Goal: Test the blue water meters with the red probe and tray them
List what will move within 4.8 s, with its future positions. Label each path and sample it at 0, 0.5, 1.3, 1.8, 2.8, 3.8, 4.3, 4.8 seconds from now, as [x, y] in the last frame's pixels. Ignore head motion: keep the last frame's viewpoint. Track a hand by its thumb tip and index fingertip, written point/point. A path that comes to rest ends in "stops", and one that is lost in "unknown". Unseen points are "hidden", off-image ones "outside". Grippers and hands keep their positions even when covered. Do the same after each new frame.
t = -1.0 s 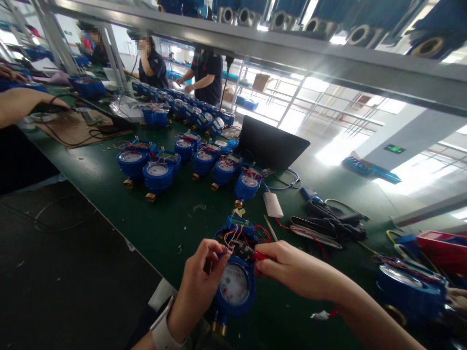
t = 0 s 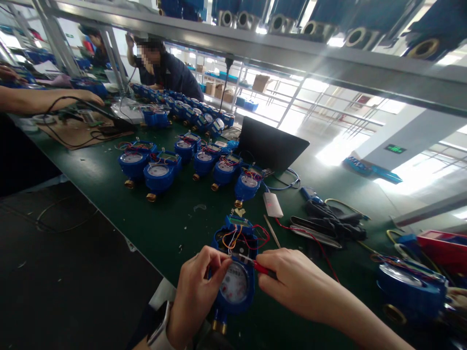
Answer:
blue water meter: [235, 274] [235, 273] [235, 272] [234, 270] [235, 275] [236, 279] [248, 283] [241, 267]
red-handled cutting pliers: [258, 266] [257, 267] [288, 265] [278, 278] stops
red cable probe with pale tip: [321, 313] [321, 313] [321, 313] hidden hidden [321, 311] [306, 273] [271, 296]
left hand: [226, 257]/[217, 270] [225, 258]/[216, 272] [221, 265]/[219, 269] [211, 260]/[208, 259] [232, 242]/[233, 239] [241, 249]/[233, 230] [252, 262]/[262, 257] [272, 300]/[258, 321]
right hand: [260, 276]/[272, 286] [258, 277]/[269, 287] [286, 269]/[284, 268] [247, 226]/[235, 217] [260, 260]/[262, 231] [339, 297]/[344, 306] [334, 264]/[317, 268] [286, 289]/[272, 281]

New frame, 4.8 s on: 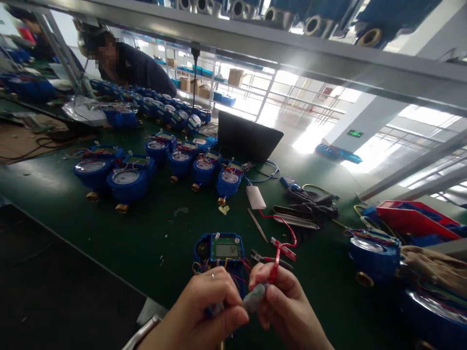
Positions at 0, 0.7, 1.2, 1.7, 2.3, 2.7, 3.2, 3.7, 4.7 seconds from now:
blue water meter: [220, 275] [224, 285] stops
red cable probe with pale tip: [256, 296] [252, 253] [254, 260] [252, 259] [248, 256] [247, 255] [247, 255] [256, 253] [248, 256]
left hand: [251, 308]/[241, 330] [227, 262]/[220, 229] [225, 263]/[222, 233] stops
right hand: [267, 289]/[254, 282] [254, 253]/[249, 250] [256, 259]/[251, 255] [253, 259]/[249, 254] [247, 253]/[244, 252] [245, 251]/[243, 251] [245, 251]/[243, 251] [257, 247]/[250, 245] [249, 252]/[244, 250]

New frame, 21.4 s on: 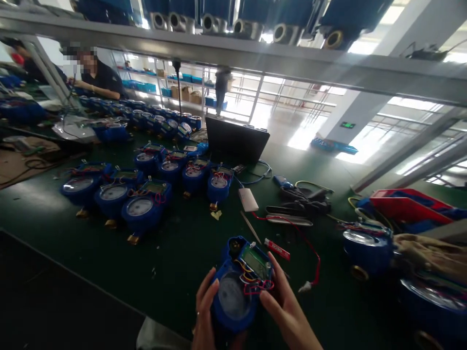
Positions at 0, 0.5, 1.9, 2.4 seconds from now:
blue water meter: [238, 287] [235, 291] [231, 294] [229, 295]
left hand: [234, 322]/[214, 281] [214, 280]/[222, 265] [217, 287]/[224, 286] [216, 299]/[223, 303]
right hand: [265, 284]/[268, 249] [250, 288]/[258, 257] [274, 292]/[274, 272] [272, 296]/[270, 266]

